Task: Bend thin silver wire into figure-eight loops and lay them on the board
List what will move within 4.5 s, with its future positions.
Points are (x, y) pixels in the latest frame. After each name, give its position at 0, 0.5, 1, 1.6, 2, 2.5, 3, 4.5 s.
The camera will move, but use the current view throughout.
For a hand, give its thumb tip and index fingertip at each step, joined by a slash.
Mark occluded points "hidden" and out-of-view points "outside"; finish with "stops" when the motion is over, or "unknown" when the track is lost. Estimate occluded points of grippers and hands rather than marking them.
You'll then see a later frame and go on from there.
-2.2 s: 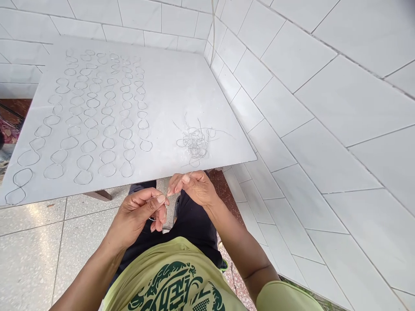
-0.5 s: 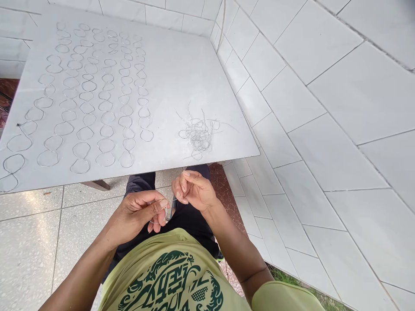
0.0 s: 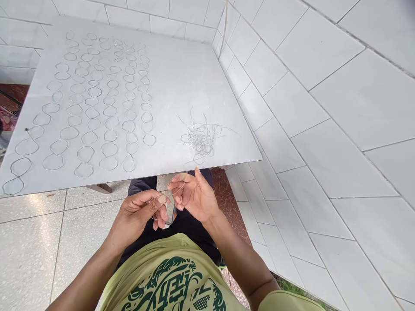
thin silver wire piece: (167, 206) (167, 197) (167, 203) (167, 202) (168, 203) (168, 192) (165, 191) (166, 199)
left hand: (165, 198)/(170, 206) (166, 199)/(165, 211) (167, 201)/(167, 218) (168, 196)/(168, 210) (169, 197)/(169, 211) (169, 192)/(171, 203) (166, 194)/(171, 191) (155, 194)/(156, 203)
right hand: (192, 169)/(175, 183) (175, 182)/(172, 179) (175, 182)/(166, 175) (174, 178)/(168, 170) (176, 178)/(170, 177) (176, 180)/(170, 177) (161, 206)/(163, 210) (164, 209)/(163, 214)

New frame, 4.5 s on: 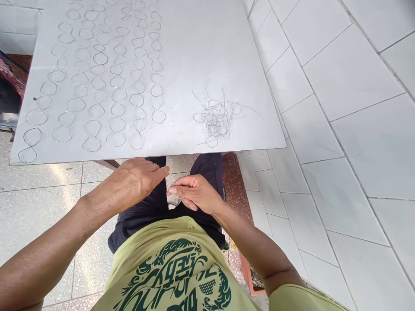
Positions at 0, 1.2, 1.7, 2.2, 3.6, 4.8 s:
thin silver wire piece: (172, 180) (166, 180) stops

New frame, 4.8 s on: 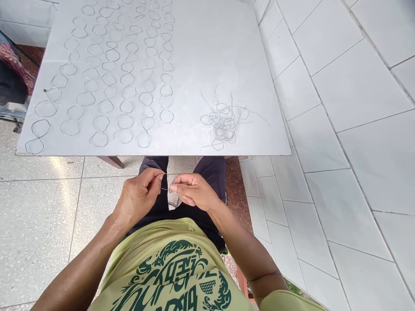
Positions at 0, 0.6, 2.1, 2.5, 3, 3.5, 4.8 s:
thin silver wire piece: (168, 181) (168, 179) (173, 170) (173, 169) (172, 174) (172, 171) (171, 168)
left hand: (160, 178)/(163, 179) (158, 175)/(164, 170) (169, 162)/(172, 171) (169, 159)/(170, 171) (168, 162)/(169, 178) (165, 173)/(167, 161) (159, 181)/(165, 173)
right hand: (170, 187)/(172, 192) (182, 174)/(173, 175) (186, 169)/(177, 167) (179, 173)/(178, 182) (177, 176)/(175, 184) (178, 175)/(176, 184) (175, 171)/(172, 181)

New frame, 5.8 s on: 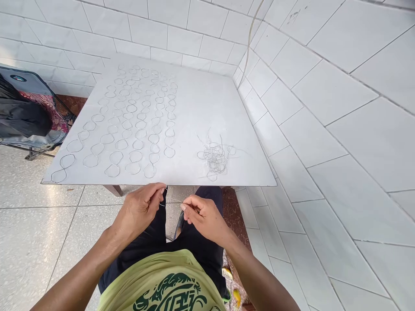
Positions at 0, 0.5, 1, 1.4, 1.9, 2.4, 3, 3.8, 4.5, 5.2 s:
thin silver wire piece: (172, 195) (163, 172) (164, 169) (177, 164) stops
left hand: (160, 192)/(165, 187) (153, 204)/(154, 196) (158, 210)/(158, 199) (160, 211)/(159, 202) (170, 221)/(171, 215) (169, 221)/(170, 217) (170, 222)/(171, 217) (171, 220)/(171, 215) (202, 196)/(202, 188) (224, 144)/(226, 150)
right hand: (183, 205)/(186, 214) (177, 176)/(177, 186) (177, 178)/(178, 184) (180, 174)/(183, 183) (225, 150)/(220, 149) (231, 142)/(226, 144) (240, 151)/(232, 154) (234, 149)/(241, 147) (249, 139)/(253, 143) (253, 134)/(256, 139)

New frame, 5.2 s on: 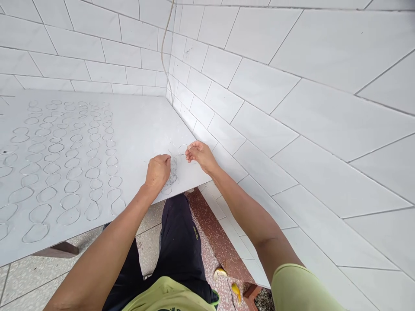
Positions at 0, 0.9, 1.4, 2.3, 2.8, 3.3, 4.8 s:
thin silver wire piece: (180, 157) (171, 168) (164, 179) (161, 220) (154, 216) (154, 206) (149, 233)
left hand: (168, 160)/(173, 164) (169, 162)/(170, 158) (163, 173)/(162, 178) (161, 215)/(157, 224) (156, 211)/(152, 219) (155, 198)/(156, 207) (146, 229)/(145, 243)
right hand: (186, 146)/(191, 149) (179, 163)/(181, 167) (172, 170)/(170, 174) (178, 182)/(180, 201) (180, 192)/(166, 195) (172, 192)/(162, 199) (168, 204)/(165, 232)

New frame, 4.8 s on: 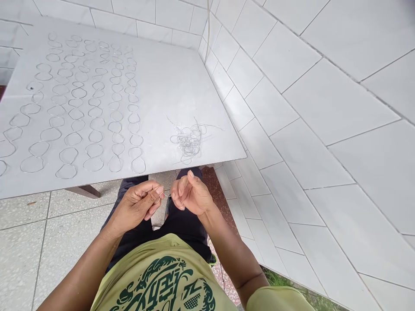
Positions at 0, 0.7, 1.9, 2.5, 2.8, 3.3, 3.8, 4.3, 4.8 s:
thin silver wire piece: (166, 194) (163, 192) (164, 190) (166, 194) (167, 193) (167, 187) (167, 186) (167, 184) (168, 197)
left hand: (164, 190)/(162, 202) (161, 193)/(156, 206) (161, 185)/(157, 197) (165, 194)/(159, 207) (167, 192)/(162, 204) (166, 188)/(161, 199) (165, 186)/(161, 198) (162, 187)/(164, 186) (168, 184)/(166, 187)
right hand: (189, 171)/(181, 196) (179, 179)/(184, 201) (175, 182)/(171, 173) (178, 190)/(161, 184) (177, 193)/(159, 189) (177, 181)/(168, 180) (181, 175)/(174, 173) (174, 177)/(173, 190) (169, 187)/(178, 197)

